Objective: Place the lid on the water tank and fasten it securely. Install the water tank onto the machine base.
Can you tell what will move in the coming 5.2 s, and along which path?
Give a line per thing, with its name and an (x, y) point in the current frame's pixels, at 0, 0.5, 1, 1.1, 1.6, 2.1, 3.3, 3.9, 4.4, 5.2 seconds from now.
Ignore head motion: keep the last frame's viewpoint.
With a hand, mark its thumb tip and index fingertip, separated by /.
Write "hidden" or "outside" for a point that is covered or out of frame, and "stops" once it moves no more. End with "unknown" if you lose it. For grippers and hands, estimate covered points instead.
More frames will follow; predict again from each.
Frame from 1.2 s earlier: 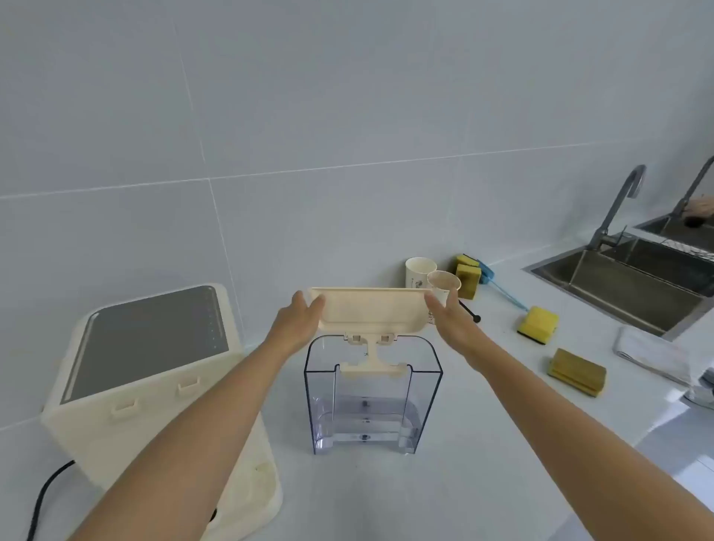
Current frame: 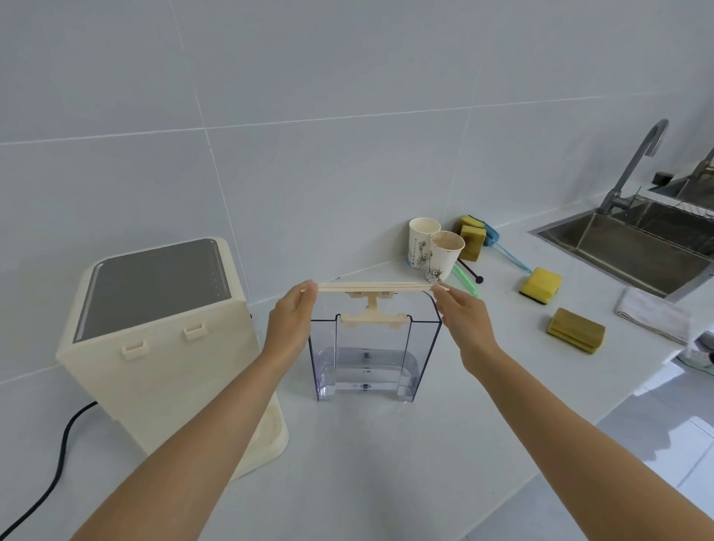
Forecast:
cream plastic tank lid: (374, 288) (374, 304) (373, 303) (373, 303) (369, 305) (360, 320) (364, 317) (365, 319) (376, 321) (374, 318)
clear plastic water tank: (369, 354) (369, 354) (369, 354) (373, 358) (366, 359) (362, 397) (356, 395) (371, 378) (375, 383) (371, 377)
left hand: (311, 283)/(317, 279) (311, 313)/(312, 291) (339, 318)/(303, 325) (346, 311)/(302, 324) (336, 298)/(298, 302) (338, 286)/(351, 298) (374, 347)/(359, 325) (333, 340)/(326, 306) (342, 358)/(305, 293) (346, 392)/(320, 346)
right hand: (435, 285)/(430, 288) (434, 313)/(431, 298) (426, 276)/(437, 269) (417, 273)/(427, 263) (407, 303)/(412, 317) (374, 340)/(398, 365) (346, 279)/(343, 282) (400, 289)/(408, 304) (425, 307)/(426, 290) (395, 388)/(415, 344)

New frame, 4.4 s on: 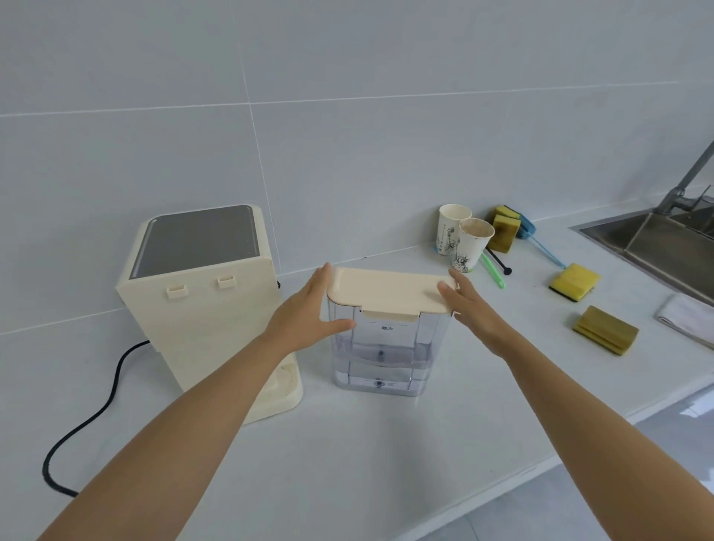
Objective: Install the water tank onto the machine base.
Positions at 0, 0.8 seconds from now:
left hand: (354, 322)/(327, 260) (357, 357)/(338, 314)
right hand: (438, 281)/(444, 268) (405, 359)/(429, 322)

